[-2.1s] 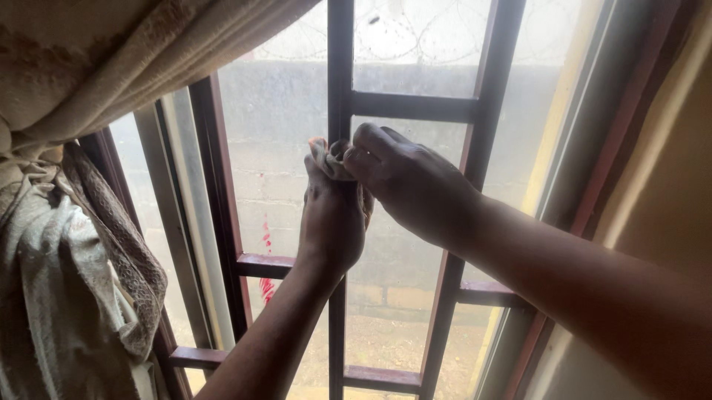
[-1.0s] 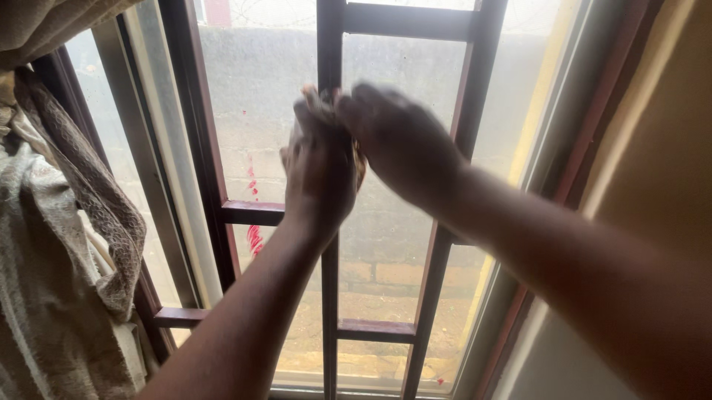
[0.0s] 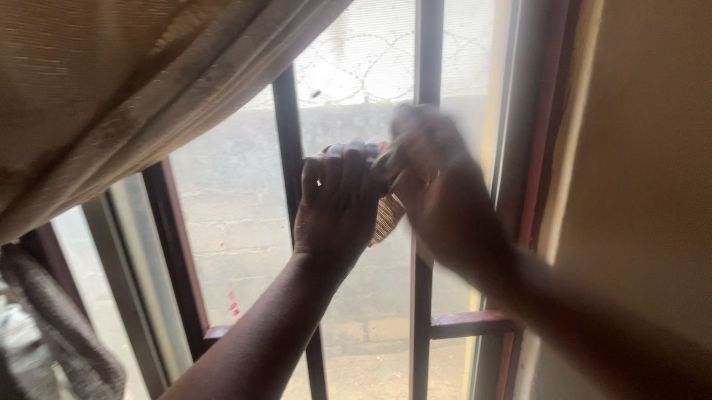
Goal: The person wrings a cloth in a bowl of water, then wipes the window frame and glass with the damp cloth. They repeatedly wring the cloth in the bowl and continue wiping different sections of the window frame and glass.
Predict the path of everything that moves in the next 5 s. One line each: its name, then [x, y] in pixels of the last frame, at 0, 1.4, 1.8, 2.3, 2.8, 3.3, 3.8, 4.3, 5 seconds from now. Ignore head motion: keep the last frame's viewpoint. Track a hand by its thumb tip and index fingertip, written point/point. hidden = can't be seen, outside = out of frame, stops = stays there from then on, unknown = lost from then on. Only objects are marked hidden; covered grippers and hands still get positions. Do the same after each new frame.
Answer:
brown cleaning cloth: [385, 200] [363, 221] [180, 389] hidden hidden hidden hidden hidden hidden
left hand: [374, 169]/[377, 153] [299, 233]/[313, 205] outside unknown
right hand: [403, 158]/[396, 121] [400, 200]/[408, 161] [312, 282]/[308, 273] unknown

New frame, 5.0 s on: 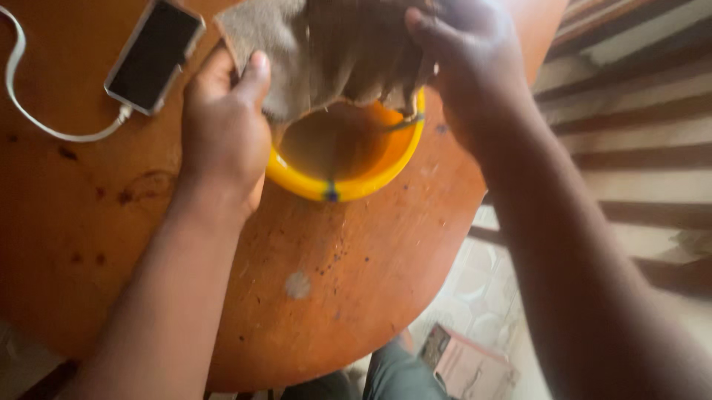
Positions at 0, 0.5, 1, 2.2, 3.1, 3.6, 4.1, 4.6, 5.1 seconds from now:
brown cleaning cloth: [328, 56] [326, 115] [332, 117] [317, 106] [328, 117] [350, 111] [354, 115] [344, 88] [347, 91]
left hand: [260, 53]/[281, 42] [301, 135]/[279, 87] [309, 119]/[307, 112] [283, 98]/[317, 96] [295, 106]/[337, 102] [322, 79]/[340, 77] [334, 35]/[351, 80] [302, 16]/[348, 62] [325, 51]/[341, 84]
right hand: [416, 17]/[405, 13] [354, 130]/[341, 79] [338, 122]/[339, 107] [325, 104]/[335, 116] [328, 133]/[343, 106] [344, 55]/[312, 60] [341, 40]/[321, 69] [346, 31]/[327, 60] [356, 48]/[345, 71]

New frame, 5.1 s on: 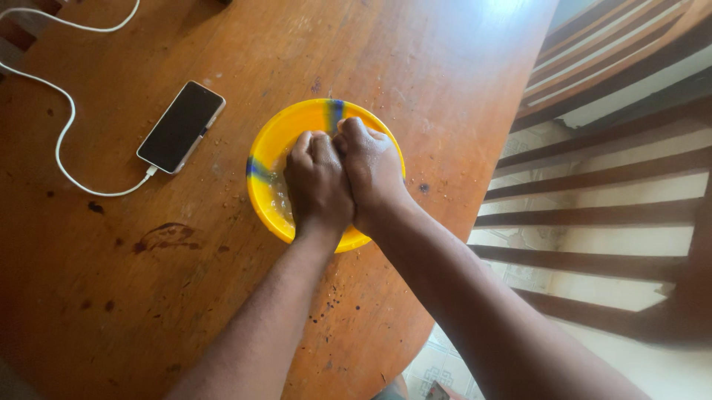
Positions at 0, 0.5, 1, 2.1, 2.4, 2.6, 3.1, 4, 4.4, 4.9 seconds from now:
brown cleaning cloth: [338, 156] [350, 170] [338, 162] [546, 148] [694, 194] outside outside outside outside outside
left hand: [321, 126]/[334, 149] [324, 119]/[339, 139] [310, 141]/[300, 144] [528, 124]/[567, 82] [707, 187]/outside outside outside outside outside outside
right hand: [345, 123]/[337, 140] [352, 129]/[341, 120] [369, 160]/[353, 145] [649, 145]/[610, 131] outside outside outside outside outside outside

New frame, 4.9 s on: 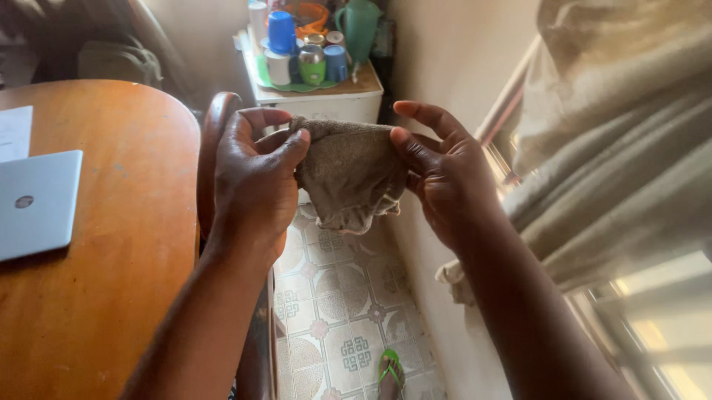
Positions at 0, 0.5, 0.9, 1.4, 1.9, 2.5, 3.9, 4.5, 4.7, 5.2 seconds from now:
brown cleaning cloth: [349, 172] [394, 85] [385, 41] outside outside outside outside outside outside outside
left hand: [305, 131]/[292, 117] [368, 54]/[349, 47] [356, 11]/[352, 3] outside outside outside outside outside outside outside
right hand: [403, 135]/[402, 111] [433, 34]/[421, 29] [411, 4]/outside outside outside outside outside outside outside outside

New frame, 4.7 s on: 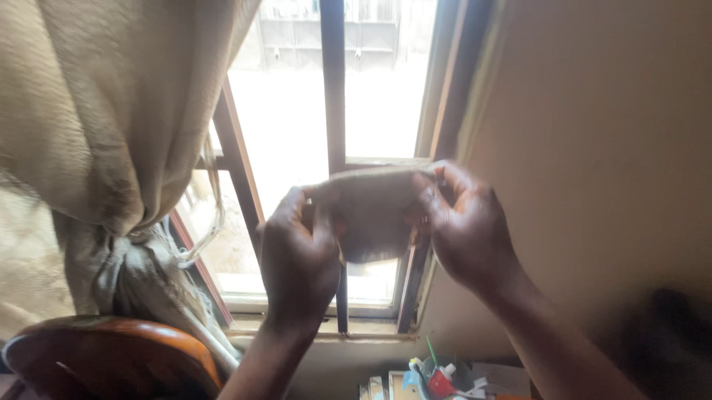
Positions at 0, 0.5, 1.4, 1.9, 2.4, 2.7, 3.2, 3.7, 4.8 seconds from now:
brown cleaning cloth: [375, 211] [341, 93] [340, 119] [338, 70] [340, 63] [339, 130] [381, 135] [374, 154] [389, 139]
left hand: [326, 191]/[333, 191] [349, 87]/[347, 77] [348, 117]/[350, 109] [348, 91]/[344, 65] [349, 87]/[345, 60] [330, 136]/[348, 130] [335, 131]/[335, 82] [362, 159]/[360, 153] [389, 144]/[376, 162]
right hand: [414, 175]/[405, 185] [363, 123]/[383, 92] [335, 135]/[341, 130] [339, 114]/[337, 108] [340, 104]/[343, 97] [336, 148]/[347, 158] [423, 146]/[424, 144] [380, 157]/[384, 167] [398, 158]/[397, 160]

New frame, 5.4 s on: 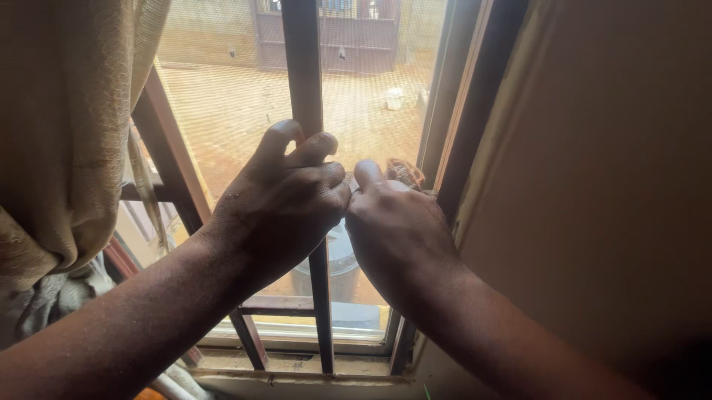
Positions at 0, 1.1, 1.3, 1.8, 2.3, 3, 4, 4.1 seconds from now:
brown cleaning cloth: [398, 176] [420, 176] [421, 183] [439, 180] [451, 182] [450, 176] outside outside
left hand: [336, 189]/[318, 207] [379, 185]/[371, 201] [384, 204]/[384, 190] [393, 208]/[405, 173] [439, 197]/[428, 200] [465, 203]/[434, 164] [528, 11]/outside [505, 37]/outside
right hand: [365, 210]/[366, 213] [411, 209]/[412, 197] [410, 217]/[414, 199] [449, 221]/[448, 207] [447, 212]/[462, 179] [503, 207]/[480, 184] [533, 49]/[541, 48] [517, 74]/[531, 73]

